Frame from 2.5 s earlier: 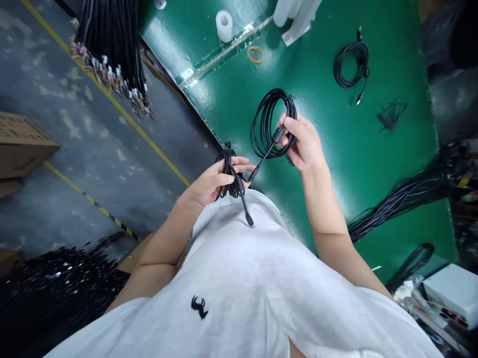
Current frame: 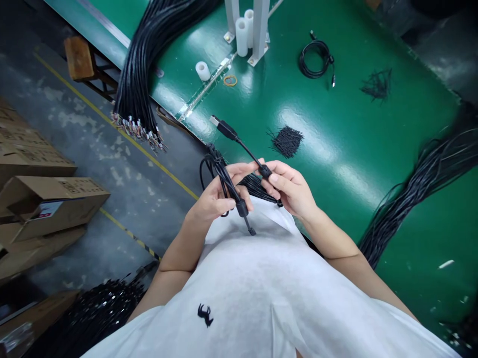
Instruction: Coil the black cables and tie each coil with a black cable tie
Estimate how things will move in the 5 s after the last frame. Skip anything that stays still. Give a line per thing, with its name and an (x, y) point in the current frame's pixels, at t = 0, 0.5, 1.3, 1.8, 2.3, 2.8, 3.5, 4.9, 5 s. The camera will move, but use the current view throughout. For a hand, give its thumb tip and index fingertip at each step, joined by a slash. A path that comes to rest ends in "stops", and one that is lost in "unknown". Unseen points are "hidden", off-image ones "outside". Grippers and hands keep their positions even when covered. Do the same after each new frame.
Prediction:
black USB cable: (220, 177) (220, 178) (225, 177) (222, 179) (218, 173) (213, 170) (219, 164) (210, 163) (197, 160)
black USB cable: (261, 186) (269, 170) (297, 165) (264, 183) (262, 184) (256, 194) (261, 190) (255, 134) (245, 119)
left hand: (238, 203)/(249, 167) (237, 204)/(248, 172) (241, 199)/(250, 171) (237, 189)/(242, 166) (240, 176)/(238, 160) (246, 175)/(242, 160) (247, 177)/(245, 163) (206, 152)/(220, 156) (195, 159)/(207, 162)
right hand: (269, 174)/(258, 174) (260, 184)/(263, 174) (275, 177)/(274, 177) (261, 183)/(271, 176) (269, 172)/(274, 177) (273, 171)/(272, 176) (256, 188)/(277, 185) (241, 108)/(251, 107) (239, 97)/(244, 96)

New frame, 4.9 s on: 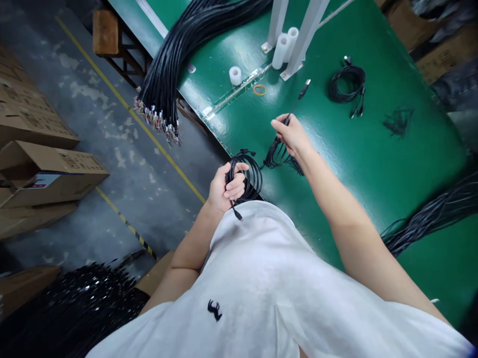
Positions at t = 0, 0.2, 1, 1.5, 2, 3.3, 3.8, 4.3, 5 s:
black USB cable: (243, 178) (230, 173) (206, 129) (232, 112) (232, 108) stops
black USB cable: (279, 149) (268, 130) (247, 130) (282, 121) stops
black USB cable: hidden hidden hidden hidden hidden outside outside (300, 252) (292, 205)
left hand: (231, 159)/(246, 167) (218, 164)/(231, 170) (215, 143)/(220, 145) (220, 106)/(224, 109) (208, 109)/(207, 100) (288, 279)/(304, 266) (274, 271)/(270, 270) (245, 212)/(238, 213) (253, 198)/(266, 185)
right hand: (269, 121)/(278, 122) (265, 107)/(270, 107) (247, 149)/(247, 147) (272, 151)/(273, 141) (300, 236)/(299, 233) outside unknown

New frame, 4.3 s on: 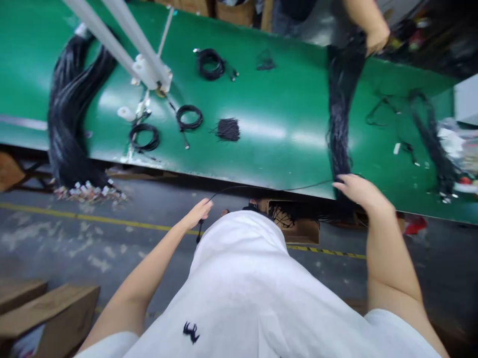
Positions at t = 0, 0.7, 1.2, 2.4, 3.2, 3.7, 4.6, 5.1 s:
black USB cable: (280, 190) (236, 160) (244, 158) (231, 195) (240, 203) (239, 207) (255, 196) (254, 192)
left hand: (219, 200)/(216, 206) (194, 175)/(196, 158) (210, 183)/(215, 159) (223, 189)/(236, 198) (238, 205)/(246, 212) (227, 194)/(234, 210) (256, 191)/(260, 205) (263, 186)/(275, 190)
right hand: (307, 172)/(309, 165) (287, 173)/(283, 176) (299, 182)/(296, 184) (255, 176)/(250, 180) (253, 201)/(252, 207) (259, 181)/(256, 187) (269, 190)/(268, 196) (337, 169)/(332, 171)

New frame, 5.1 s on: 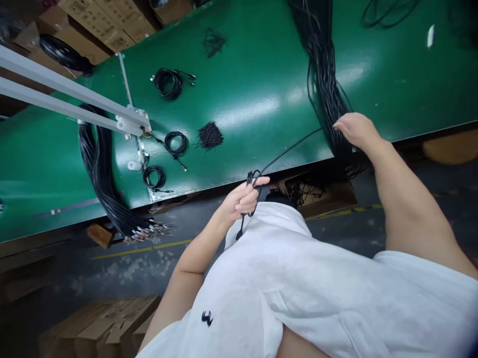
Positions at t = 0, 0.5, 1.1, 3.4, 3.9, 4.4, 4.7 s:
black USB cable: (254, 186) (177, 197) (242, 187) (216, 191) (223, 186) (233, 190) (219, 192)
left hand: (251, 181)/(261, 181) (142, 198)/(146, 200) (253, 199)/(262, 208) (207, 187)/(209, 197) (219, 186)/(223, 195) (221, 183)/(225, 193) (227, 181)/(237, 186)
right hand: (339, 119)/(336, 124) (361, 107)/(359, 127) (256, 180)/(262, 186) unknown

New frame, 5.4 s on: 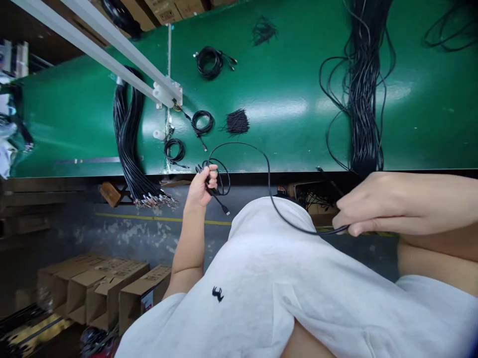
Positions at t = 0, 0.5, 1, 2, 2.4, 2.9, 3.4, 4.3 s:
black USB cable: (217, 176) (257, 181) (218, 177) (232, 195) (232, 188) (246, 189) (243, 187) (223, 183)
left hand: (210, 164)/(215, 167) (252, 180)/(250, 191) (183, 173)/(190, 168) (214, 181)/(226, 172) (251, 187)/(255, 189) (246, 201)/(258, 206) (250, 202)/(260, 206) (241, 194)/(248, 193)
right hand: (342, 216)/(340, 230) (274, 131)/(276, 145) (315, 162)/(313, 169) (318, 170)/(318, 171) (287, 203)/(280, 206) (296, 181)/(290, 181) (272, 168)/(265, 175) (266, 185)/(264, 178)

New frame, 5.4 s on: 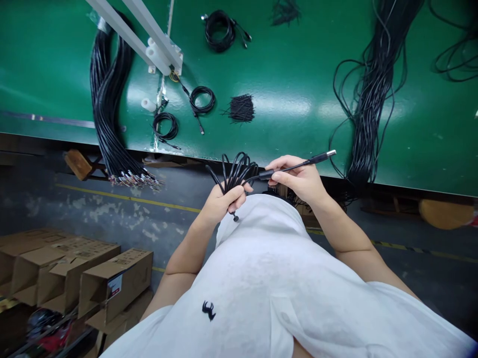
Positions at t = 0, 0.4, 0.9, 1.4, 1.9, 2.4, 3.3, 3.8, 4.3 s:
black USB cable: (237, 176) (242, 178) (247, 184) (252, 188) (258, 192) (257, 196) (248, 202) (238, 179) (235, 187)
left hand: (243, 185)/(250, 189) (245, 185)/(250, 192) (247, 188)/(253, 196) (249, 189)/(253, 197) (251, 187)/(253, 197) (251, 192)/(249, 204) (233, 174)/(229, 190) (234, 181)/(240, 194) (215, 187)/(228, 194)
right hand: (271, 176)/(267, 170) (269, 172)/(269, 172) (277, 161)/(277, 176) (277, 159)/(279, 181) (279, 155)/(280, 178) (254, 185)/(257, 183) (252, 184)/(257, 187) (242, 180)/(246, 180) (237, 185)/(239, 180)

